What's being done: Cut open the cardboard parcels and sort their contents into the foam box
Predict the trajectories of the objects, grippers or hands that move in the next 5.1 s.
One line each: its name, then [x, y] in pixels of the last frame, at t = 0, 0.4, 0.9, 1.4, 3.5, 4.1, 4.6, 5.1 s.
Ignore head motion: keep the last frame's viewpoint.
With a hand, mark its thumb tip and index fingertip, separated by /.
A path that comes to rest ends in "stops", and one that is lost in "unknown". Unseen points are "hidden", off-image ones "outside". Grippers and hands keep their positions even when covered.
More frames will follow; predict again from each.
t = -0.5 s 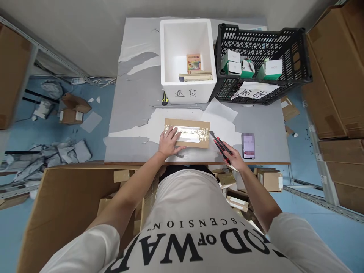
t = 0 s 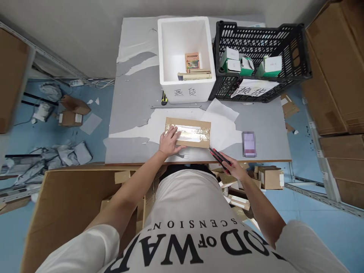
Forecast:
red and black utility knife: [220, 159] [234, 160] [207, 152] [199, 115] [202, 114] [214, 136] [215, 139] [218, 147]
left hand: [186, 146]/[181, 131] [184, 143]/[181, 131] [168, 122]/[169, 119] [167, 141]/[168, 142] unknown
right hand: [223, 160]/[219, 150] [236, 162]/[232, 155] [212, 147]/[212, 146] [207, 109]/[208, 111] [209, 115]/[210, 114] [219, 141]/[220, 133] [221, 144]/[221, 135] [223, 154]/[221, 146]

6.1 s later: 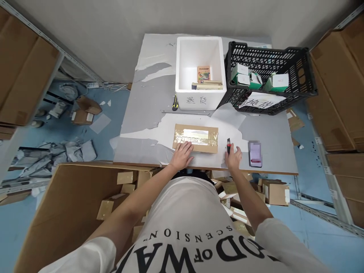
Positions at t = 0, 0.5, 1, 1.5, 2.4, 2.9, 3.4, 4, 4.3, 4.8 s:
red and black utility knife: [229, 146] [214, 152] stops
left hand: [193, 156]/[195, 146] [193, 162]/[194, 147] [192, 162]/[194, 147] [186, 147]/[189, 131] [187, 148]/[189, 135] [194, 149]/[187, 144] [187, 159]/[178, 132] stops
right hand: [228, 153]/[232, 145] [200, 136]/[198, 128] [205, 123]/[206, 114] [198, 148]/[195, 133] [197, 159]/[199, 154] [203, 143]/[206, 141] [208, 151]/[216, 134] [213, 149]/[200, 142] [213, 151]/[200, 144] [207, 150]/[198, 143]

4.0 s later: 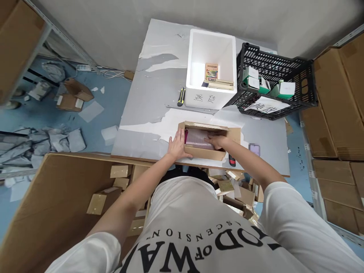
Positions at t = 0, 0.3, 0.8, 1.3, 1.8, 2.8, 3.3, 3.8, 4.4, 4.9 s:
magenta children's book: [199, 139] [199, 139] [199, 138] [199, 140] [200, 141] [201, 140] [201, 139] [202, 138] [203, 138] [208, 137]
white foam wrapping sheet: [198, 138] [197, 137] [198, 135] [196, 135] [196, 136] [198, 136] [199, 136] [201, 136] [203, 137] [209, 137]
right hand: [217, 149]/[204, 141] [217, 151]/[203, 143] [211, 150]/[202, 142] [204, 150]/[197, 140] [218, 150]/[202, 143] unknown

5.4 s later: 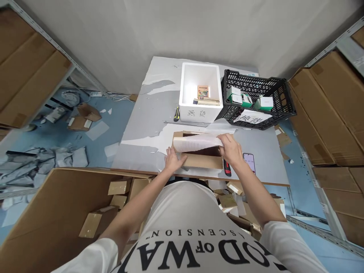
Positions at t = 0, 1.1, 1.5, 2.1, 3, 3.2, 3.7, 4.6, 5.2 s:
magenta children's book: [198, 143] [195, 144] [205, 141] [213, 141] [207, 140] [211, 149] [217, 153] [202, 137] [205, 140]
white foam wrapping sheet: [197, 142] [190, 150] [167, 142] [151, 152] [157, 156] stops
right hand: [223, 145]/[216, 138] [208, 147]/[203, 141] [222, 147]/[215, 142] [228, 147]/[221, 143] [230, 140]/[219, 135] [232, 130]/[228, 121] [227, 137]/[221, 127] [218, 119]/[217, 121] [224, 127]/[218, 122]

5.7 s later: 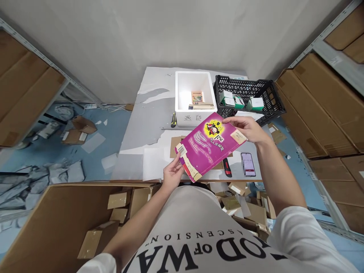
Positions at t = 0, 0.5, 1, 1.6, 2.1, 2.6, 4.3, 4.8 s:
taped cardboard parcel: [178, 145] [178, 145] [178, 145] [178, 145] [178, 145] [178, 145] hidden [314, 255]
magenta children's book: [210, 146] [203, 139] [202, 149] [205, 126] [200, 104] [196, 105] [193, 97] [193, 97]
white foam wrapping sheet: [156, 163] [156, 163] [156, 163] [156, 163] [156, 163] [159, 161] hidden [250, 207]
left hand: [187, 166]/[181, 151] [193, 169]/[194, 171] [195, 173]/[193, 174] [182, 147]/[186, 146] [173, 158]/[172, 159] [161, 169]/[150, 166] unknown
right hand: [229, 129]/[222, 123] [215, 117]/[211, 120] [209, 125]/[212, 132] [217, 109]/[218, 111] [208, 98]/[210, 95] [205, 102]/[207, 101] unknown

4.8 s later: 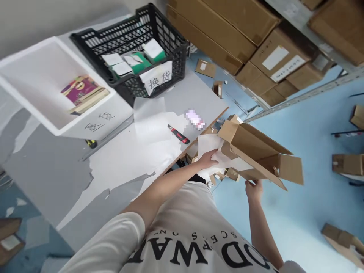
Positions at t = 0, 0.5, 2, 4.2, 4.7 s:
taped cardboard parcel: [256, 153] [226, 148] hidden hidden hidden
white foam wrapping sheet: [213, 154] [211, 173] hidden hidden hidden
narrow taped cardboard parcel: hidden hidden hidden [164, 220] outside
left hand: [218, 163]/[219, 149] [212, 160]/[211, 144] outside unknown
right hand: [247, 182]/[251, 177] [228, 170]/[236, 161] [86, 206]/[70, 191] [149, 220]/[158, 215] outside

